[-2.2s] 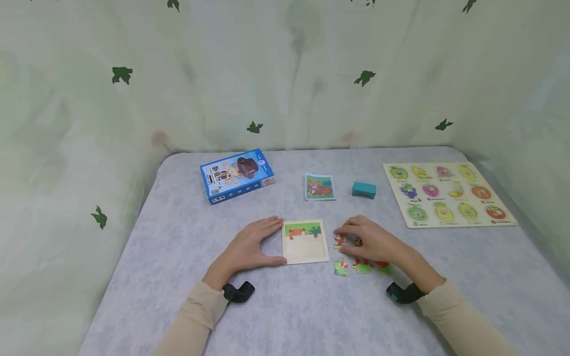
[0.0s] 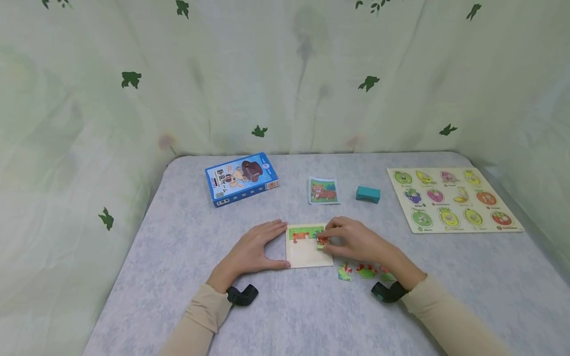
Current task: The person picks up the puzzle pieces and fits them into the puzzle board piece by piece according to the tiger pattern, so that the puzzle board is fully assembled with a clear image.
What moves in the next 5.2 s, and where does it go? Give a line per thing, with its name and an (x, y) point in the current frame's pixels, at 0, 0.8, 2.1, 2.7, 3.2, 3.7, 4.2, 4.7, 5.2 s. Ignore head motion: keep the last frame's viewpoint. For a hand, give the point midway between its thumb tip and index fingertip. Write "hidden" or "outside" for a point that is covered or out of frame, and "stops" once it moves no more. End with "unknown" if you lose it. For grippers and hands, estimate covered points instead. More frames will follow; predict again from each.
green and orange tiger cheek puzzle piece: (322, 242) (310, 242) (301, 244) (302, 245) (303, 253) (297, 243) stops
right hand: (312, 245) (299, 243) (289, 246) (290, 246) (297, 252) (289, 245) (288, 247) stops

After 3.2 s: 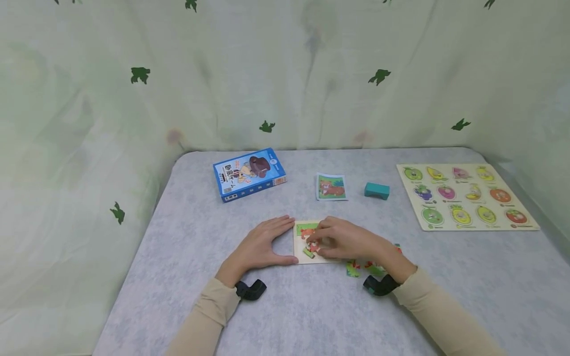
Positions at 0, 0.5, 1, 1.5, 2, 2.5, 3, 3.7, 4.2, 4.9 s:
green and orange tiger cheek puzzle piece: (311, 249) (304, 240) stops
right hand: (304, 248) (297, 241) (296, 243) (297, 247) (298, 246) (297, 244) (297, 245) (297, 244) (303, 240) (315, 238)

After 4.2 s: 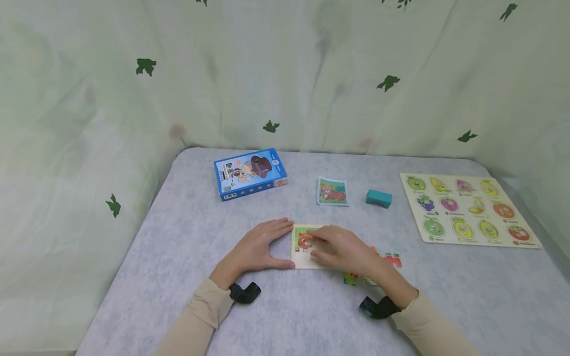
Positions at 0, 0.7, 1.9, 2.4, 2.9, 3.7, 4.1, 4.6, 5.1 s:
right hand: (301, 244) (314, 243) (336, 244) (349, 243) (349, 246) (352, 245) (351, 246) (356, 249) (360, 250)

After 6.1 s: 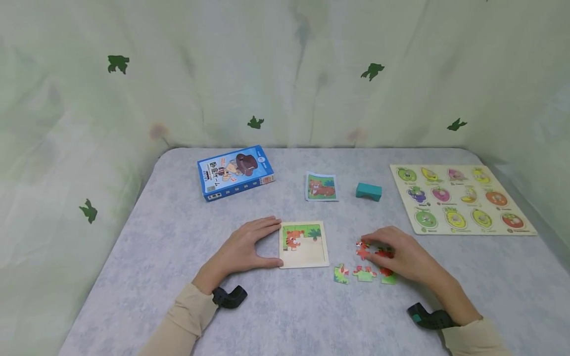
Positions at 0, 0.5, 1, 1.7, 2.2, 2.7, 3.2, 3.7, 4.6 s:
orange tiger face and body puzzle piece: (363, 248) (362, 248) (360, 246) (355, 242) (354, 238) (348, 236) (341, 232) (335, 231) (321, 228)
right hand: (356, 248) (355, 248) (354, 248) (350, 243) (348, 238) (341, 237) (335, 234) (329, 232) (315, 229)

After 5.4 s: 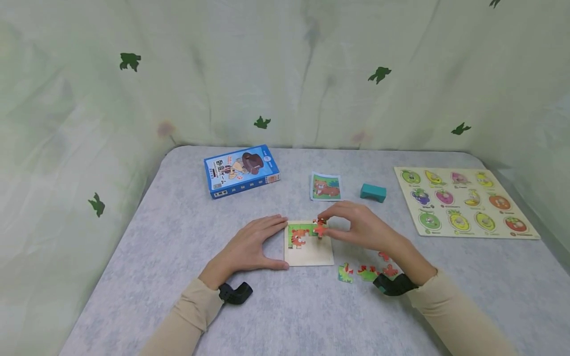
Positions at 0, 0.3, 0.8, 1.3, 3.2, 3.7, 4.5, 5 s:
orange tiger face and body puzzle piece: (320, 227) (318, 228) (314, 229) (313, 230) (306, 242) stops
right hand: (313, 228) (310, 229) (307, 230) (306, 231) (301, 246) (301, 247) (302, 246) (314, 247)

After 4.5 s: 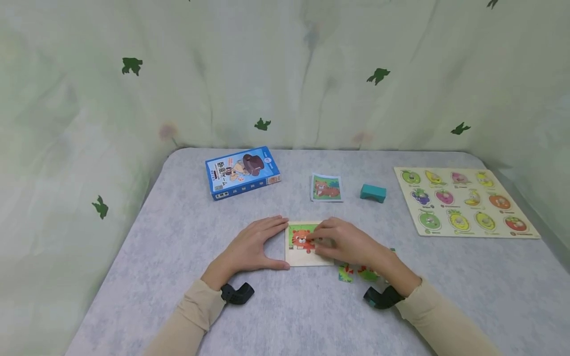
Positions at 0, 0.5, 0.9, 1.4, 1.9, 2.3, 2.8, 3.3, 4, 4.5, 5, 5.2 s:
right hand: (302, 246) (315, 247) (326, 245) (336, 243) (345, 241) (348, 243) (350, 243) (359, 244) (367, 246) (374, 249) (376, 252) (377, 253)

